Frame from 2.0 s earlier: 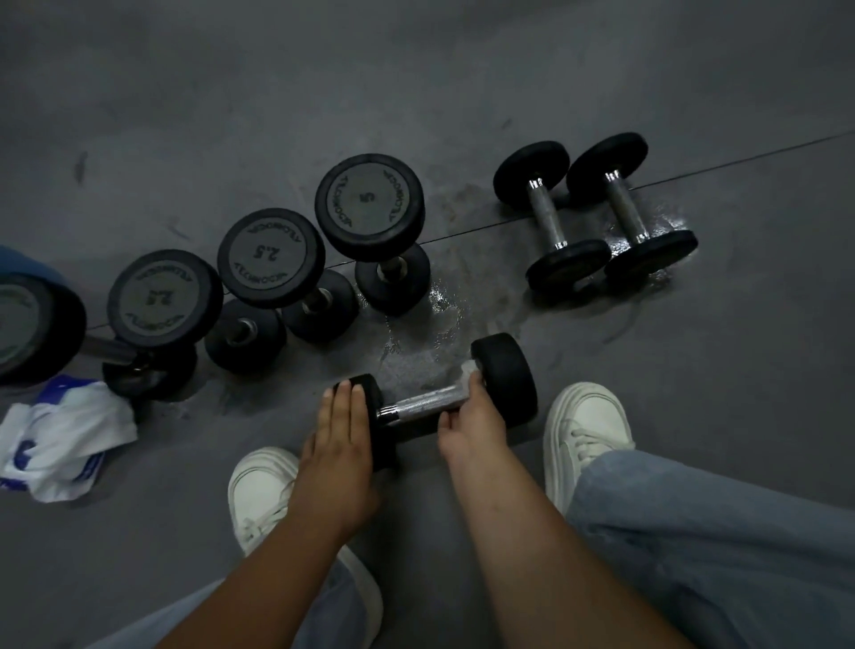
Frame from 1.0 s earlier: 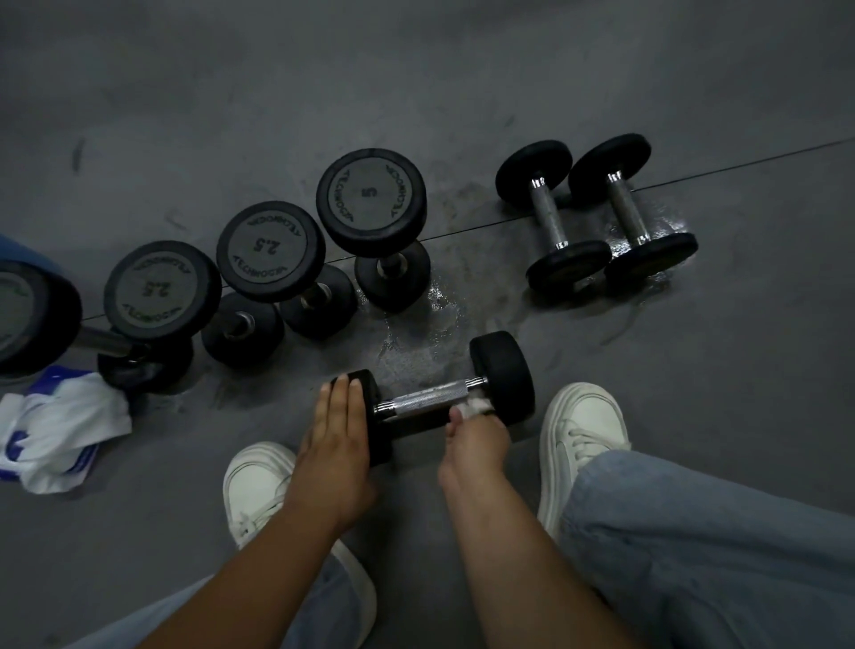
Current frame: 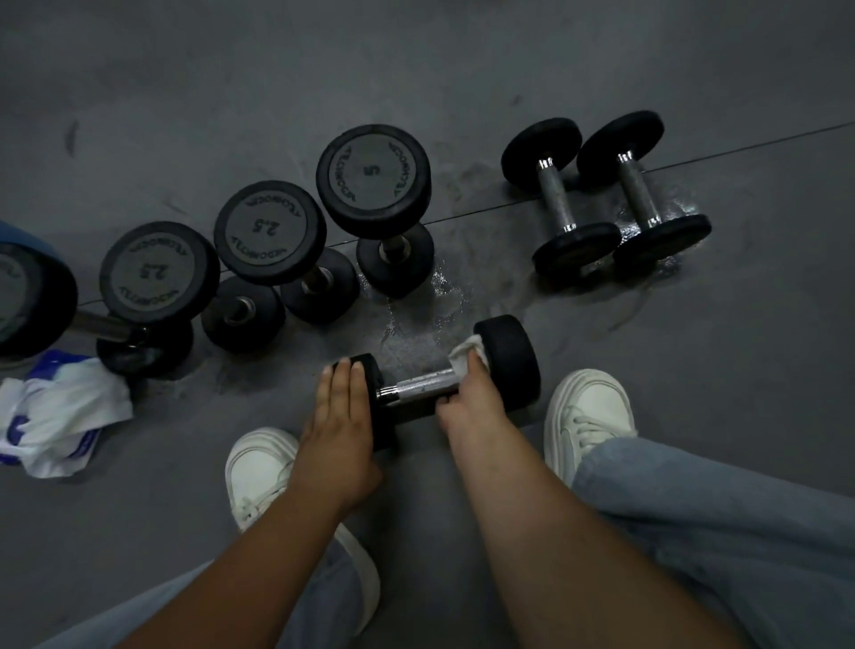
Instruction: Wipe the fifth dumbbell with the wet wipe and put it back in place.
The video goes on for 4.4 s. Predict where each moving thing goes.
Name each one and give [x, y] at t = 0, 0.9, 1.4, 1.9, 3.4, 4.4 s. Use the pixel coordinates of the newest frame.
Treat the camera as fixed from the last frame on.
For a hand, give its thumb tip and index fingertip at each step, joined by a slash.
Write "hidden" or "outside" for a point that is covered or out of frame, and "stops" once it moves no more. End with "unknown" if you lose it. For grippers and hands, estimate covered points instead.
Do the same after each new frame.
white wet wipe: [466, 353] [464, 352] [449, 370] [457, 360] [461, 357] [461, 329]
left hand: [376, 460]/[351, 364] [375, 454]/[348, 359] [385, 456]/[350, 360] [376, 453]/[351, 359] [382, 450]/[350, 357] [392, 416]/[355, 336]
right hand: [465, 347]/[456, 360] [465, 351]/[451, 360] [441, 370]/[450, 357] [463, 362]/[457, 366] [470, 358]/[452, 369] [457, 321]/[441, 330]

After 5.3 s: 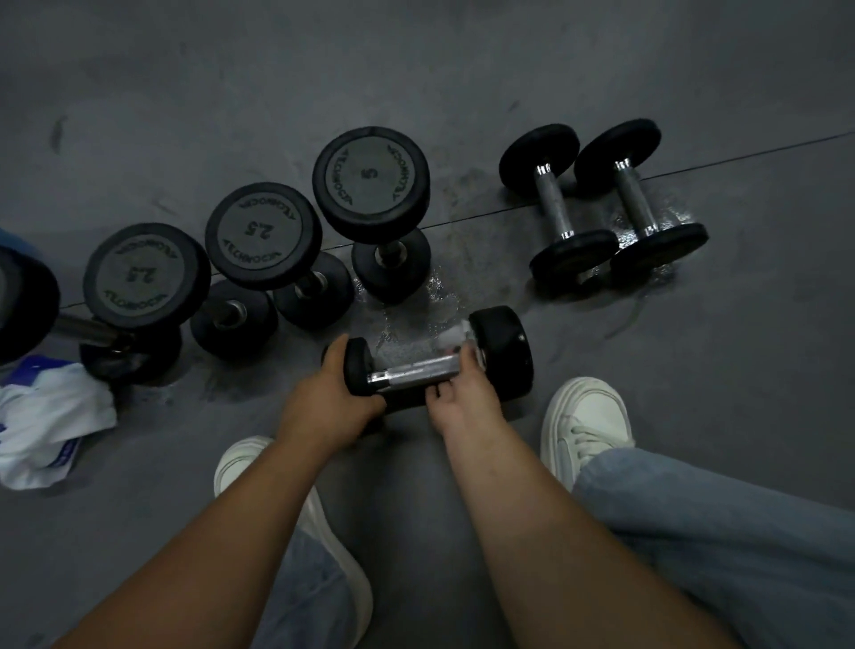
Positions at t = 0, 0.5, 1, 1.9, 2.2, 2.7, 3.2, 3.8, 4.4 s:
black dumbbell with chrome handle: [422, 371] [426, 399] [424, 393] [428, 399] [428, 390] [426, 382] [424, 383] [422, 377] [420, 366]
white wet wipe: [460, 336] [453, 360] [460, 361] [462, 380] [469, 356] [460, 340] [448, 373] [409, 382] [401, 361]
left hand: [379, 405]/[344, 336] [388, 434]/[347, 376] [386, 424]/[348, 369] [384, 419]/[339, 354] [378, 415]/[341, 340] [391, 416]/[343, 348] [385, 411]/[342, 349] [389, 399]/[333, 348] [387, 422]/[342, 342]
right hand: [460, 338]/[452, 345] [461, 360]/[448, 373] [462, 370]/[451, 378] [464, 369]/[448, 381] [472, 361]/[455, 366] [466, 348]/[449, 356] [442, 391]/[429, 380] [432, 398]/[432, 365] [418, 358]/[411, 337]

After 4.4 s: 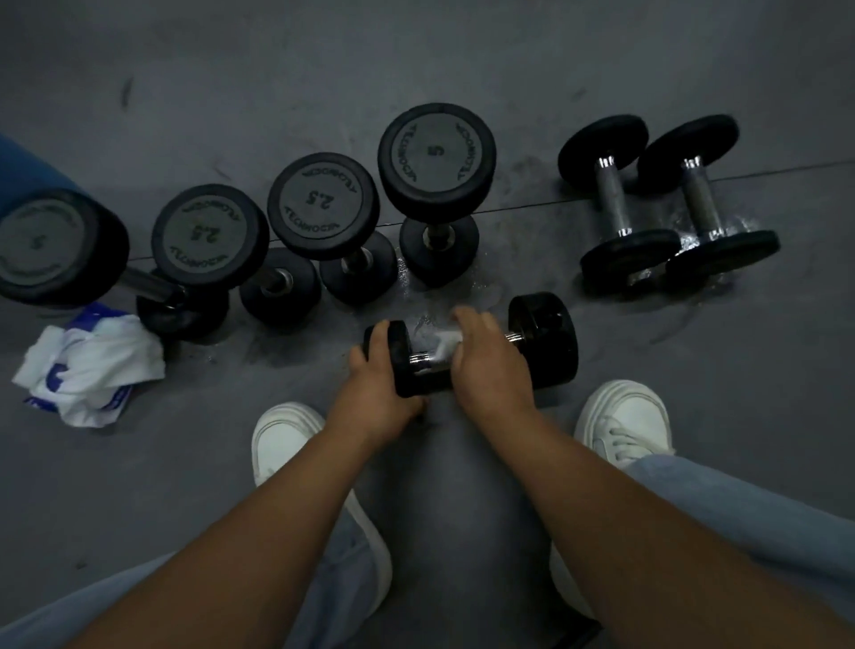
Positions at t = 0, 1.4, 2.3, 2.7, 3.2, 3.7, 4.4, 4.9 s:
white wet wipe: [444, 344] [443, 334] [448, 319] [423, 353] [452, 351] [430, 367] [431, 353] [464, 332]
left hand: [424, 402]/[387, 319] [423, 392]/[391, 316] [430, 392]/[375, 330] [416, 379]/[379, 319] [413, 388]/[357, 329] [413, 381]/[357, 321] [418, 389]/[357, 318] [416, 402]/[359, 326]
right hand: [462, 342]/[456, 321] [458, 349]/[448, 344] [455, 334]/[453, 331] [420, 370]/[419, 352] [452, 351]/[448, 347] [445, 367]/[433, 356] [436, 366]/[427, 343] [465, 343]/[460, 330]

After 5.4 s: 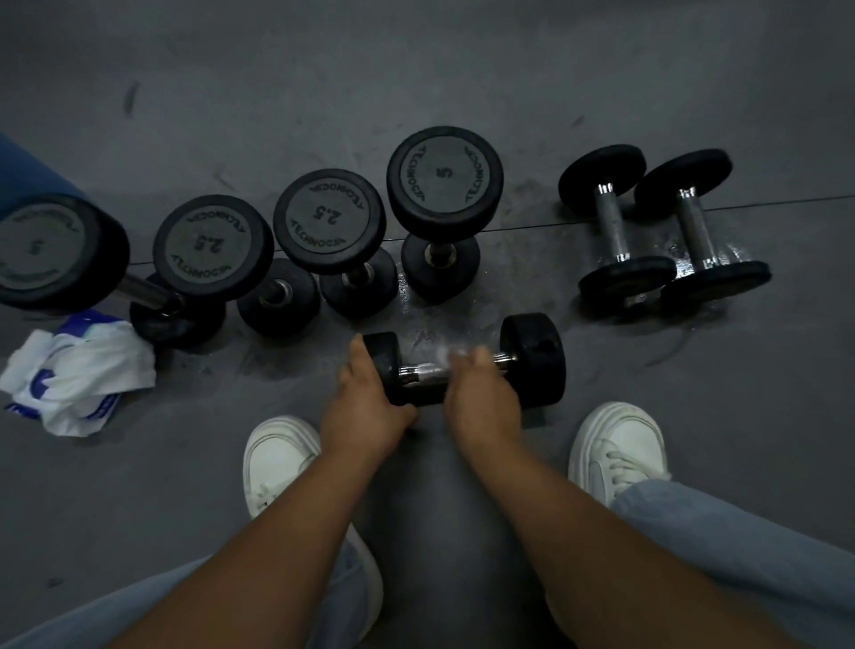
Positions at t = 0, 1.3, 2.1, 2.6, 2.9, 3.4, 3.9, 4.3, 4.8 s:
black dumbbell with chrome handle: [456, 368] [455, 372] [458, 368] [455, 367] [455, 373] [456, 386] [450, 369] [449, 362] [452, 380]
white wet wipe: [449, 355] [450, 343] [471, 352] [461, 347] [465, 347] [471, 347] [460, 351] [449, 358] [434, 366]
left hand: [413, 412]/[362, 338] [415, 394]/[354, 338] [405, 421]/[402, 341] [415, 416]/[400, 332] [414, 406]/[404, 333] [426, 424]/[388, 358] [415, 423]/[377, 344] [411, 411]/[380, 333] [410, 405]/[375, 342]
right hand: [454, 361]/[448, 347] [461, 372]/[448, 340] [466, 379]/[460, 340] [464, 376]/[461, 344] [467, 357]/[459, 348] [457, 366]/[452, 356] [455, 380]/[447, 344] [460, 352]/[452, 341] [413, 395]/[414, 392]

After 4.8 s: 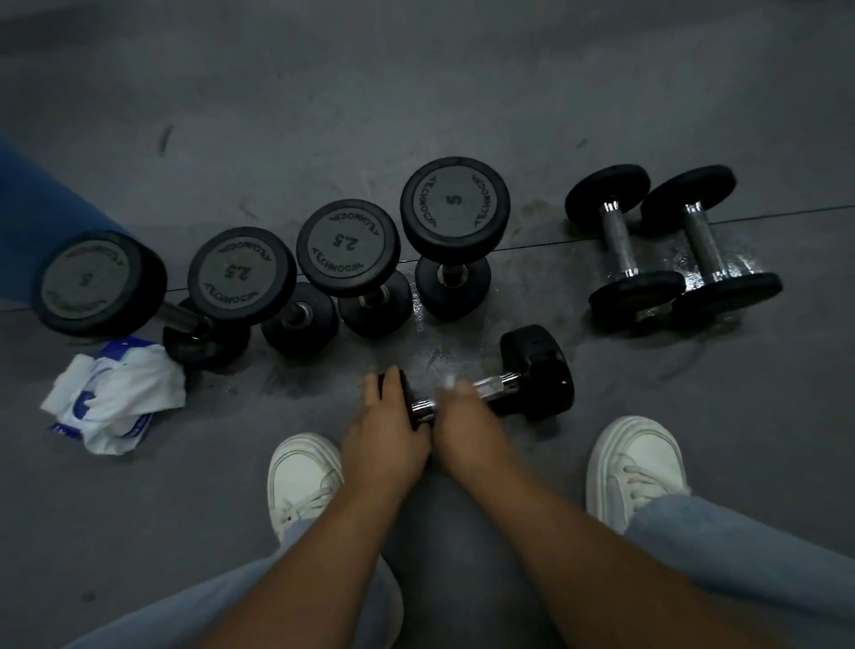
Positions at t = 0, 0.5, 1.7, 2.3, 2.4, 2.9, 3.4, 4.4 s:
black dumbbell with chrome handle: [466, 396] [462, 386] [463, 397] [460, 388] [461, 387] [458, 385] [455, 377] [455, 384]
white wet wipe: [449, 383] [441, 378] [474, 377] [452, 365] [457, 363] [430, 370] [442, 365] [453, 357]
left hand: [426, 421]/[392, 361] [426, 443]/[392, 354] [431, 444]/[391, 358] [417, 415]/[396, 344] [417, 415]/[396, 349] [434, 448]/[385, 363] [432, 428]/[384, 352] [417, 427]/[387, 340]
right hand: [429, 411]/[430, 408] [452, 405]/[439, 374] [465, 400]/[460, 371] [460, 400]/[441, 360] [471, 393]/[453, 359] [436, 398]/[434, 382] [463, 381]/[449, 353] [426, 396]/[443, 377]

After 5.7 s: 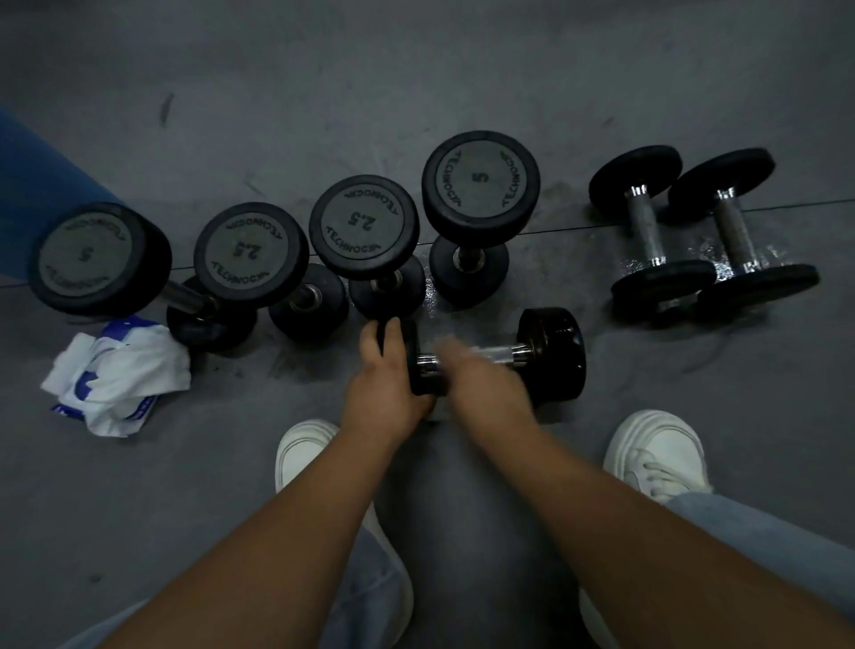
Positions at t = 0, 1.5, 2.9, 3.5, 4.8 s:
white wet wipe: hidden [467, 357] [441, 326] [448, 346] [467, 342]
left hand: [434, 395]/[392, 317] [450, 352]/[435, 348] [399, 297]/[407, 312] [422, 319]/[432, 321] [448, 317]/[453, 314]
right hand: [456, 376]/[446, 357] [484, 334]/[479, 342] [491, 315]/[481, 325] [463, 334]/[456, 345] [494, 309]/[483, 321]

